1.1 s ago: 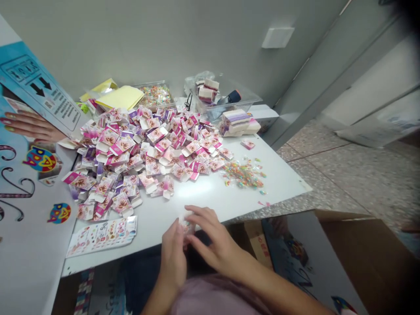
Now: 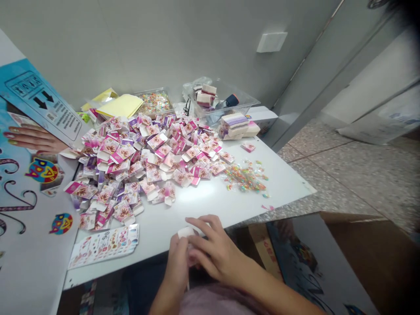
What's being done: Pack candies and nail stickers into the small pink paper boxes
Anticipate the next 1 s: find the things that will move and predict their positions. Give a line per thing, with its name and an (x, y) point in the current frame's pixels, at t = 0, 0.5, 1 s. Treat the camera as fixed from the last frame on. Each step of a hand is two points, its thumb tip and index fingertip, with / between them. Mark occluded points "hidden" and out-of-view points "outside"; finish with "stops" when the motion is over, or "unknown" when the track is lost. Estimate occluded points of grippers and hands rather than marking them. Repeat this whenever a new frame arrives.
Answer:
small pink paper box: (188, 240) (193, 244) (198, 247)
left hand: (190, 234)/(192, 237) (183, 223)/(191, 231) (187, 222)/(198, 222)
right hand: (196, 248)/(188, 247) (197, 237)/(190, 237) (198, 232)/(199, 239)

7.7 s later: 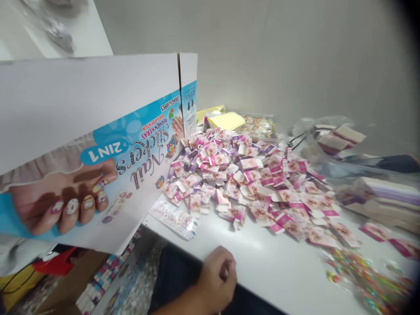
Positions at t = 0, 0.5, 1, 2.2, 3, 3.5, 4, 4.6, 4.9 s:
small pink paper box: (195, 204) (195, 204) (195, 204) (195, 204) (195, 204) (220, 220) (241, 257) (289, 293) (298, 312)
nail sticker sheet: (173, 216) (173, 216) (172, 218) (266, 286) (284, 295) hidden hidden (344, 306) hidden
left hand: (233, 266)/(235, 272) (183, 248)/(182, 239) (186, 247)/(183, 228) (254, 286)/(259, 287) (267, 274)/(257, 261) (223, 225)/(223, 215) (257, 263)/(240, 244) outside/(292, 299) outside

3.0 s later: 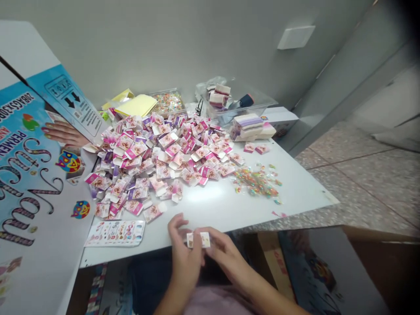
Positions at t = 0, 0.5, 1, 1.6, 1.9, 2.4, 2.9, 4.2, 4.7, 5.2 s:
small pink paper box: (153, 212) (161, 208) (179, 229) (205, 232) (209, 243) (209, 230) (200, 240) (195, 243) (195, 248) (200, 226)
nail sticker sheet: (198, 240) hidden hidden (224, 219) hidden hidden hidden hidden hidden hidden
left hand: (196, 228)/(191, 222) (164, 211)/(162, 203) (191, 224)/(179, 218) (220, 239)/(214, 231) (219, 252)/(220, 238) (221, 238)/(217, 233) (197, 224)/(205, 231) (186, 215)/(202, 225) (191, 224)/(194, 227) (196, 232)/(193, 215)
right hand: (201, 246)/(193, 240) (240, 190)/(239, 188) (239, 188)/(236, 192) (215, 218)/(212, 214) (215, 234)/(208, 235) (210, 236)/(209, 242) (206, 237)/(200, 235) (199, 242)/(194, 245) (193, 240)/(187, 246) (204, 219)/(196, 210)

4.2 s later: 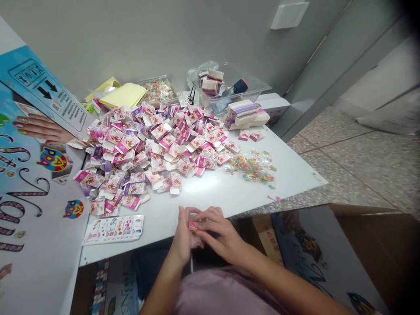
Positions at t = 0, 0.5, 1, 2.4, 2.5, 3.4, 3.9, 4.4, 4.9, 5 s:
small pink paper box: (195, 233) (196, 237) (201, 214) (253, 146) stops
nail sticker sheet: (114, 228) (114, 228) (114, 228) (114, 228) (114, 228) (110, 233) (144, 223) (190, 220) (194, 233) (197, 222)
left hand: (184, 207)/(201, 215) (190, 215)/(193, 217) (196, 223)/(192, 206) (159, 249)/(161, 242) (146, 256)/(151, 248) (136, 237)/(136, 235) (144, 232)/(146, 229) (190, 236)/(189, 223) (181, 213)/(182, 220) (185, 214)/(187, 223)
right hand: (199, 231)/(194, 235) (193, 231)/(188, 237) (203, 209)/(195, 201) (159, 229)/(156, 222) (147, 230)/(133, 221) (140, 229)/(135, 229) (147, 231)/(143, 209) (188, 209)/(184, 212) (196, 237)/(194, 221) (193, 229)/(191, 225)

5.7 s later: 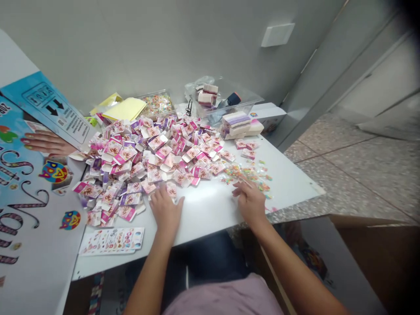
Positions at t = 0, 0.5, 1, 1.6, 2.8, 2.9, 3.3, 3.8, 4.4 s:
small pink paper box: (171, 191) (181, 219) (190, 214) (179, 217) (190, 244) (192, 247) (195, 240) (190, 234) (190, 236)
nail sticker sheet: (243, 186) (230, 174) (222, 186) (201, 205) hidden hidden hidden hidden hidden
left hand: (179, 196)/(166, 186) (177, 225)/(178, 214) (191, 220)/(181, 206) (171, 211)/(177, 206) (188, 225)/(200, 243) (188, 227)/(202, 240) (195, 230)/(201, 224) (195, 234)/(197, 224) (186, 227)/(202, 223)
right hand: (244, 192)/(232, 187) (226, 178)/(225, 181) (216, 191)/(213, 187) (199, 216)/(193, 218) (188, 229)/(197, 238) (189, 227)/(195, 239) (191, 220)/(193, 222) (193, 230)/(181, 221) (187, 229)/(188, 243)

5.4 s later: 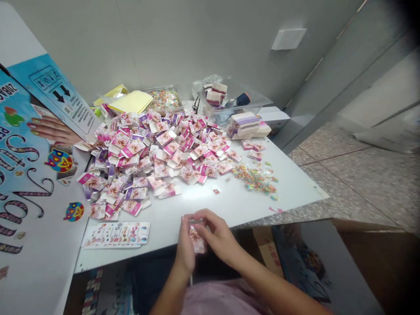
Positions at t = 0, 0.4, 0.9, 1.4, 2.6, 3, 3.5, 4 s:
small pink paper box: (198, 237) (197, 236) (203, 244) (243, 158) hidden (245, 137) (242, 144) (256, 140)
left hand: (185, 216)/(199, 220) (189, 216)/(200, 219) (191, 222)/(205, 224) (186, 224)/(197, 225) (183, 226)/(191, 229) stops
right hand: (196, 225)/(193, 222) (200, 239)/(194, 239) (201, 249)/(196, 248) (237, 162)/(242, 155) (231, 150)/(232, 148) (241, 144)/(241, 130) (237, 148)/(238, 147) (228, 160)/(232, 150)

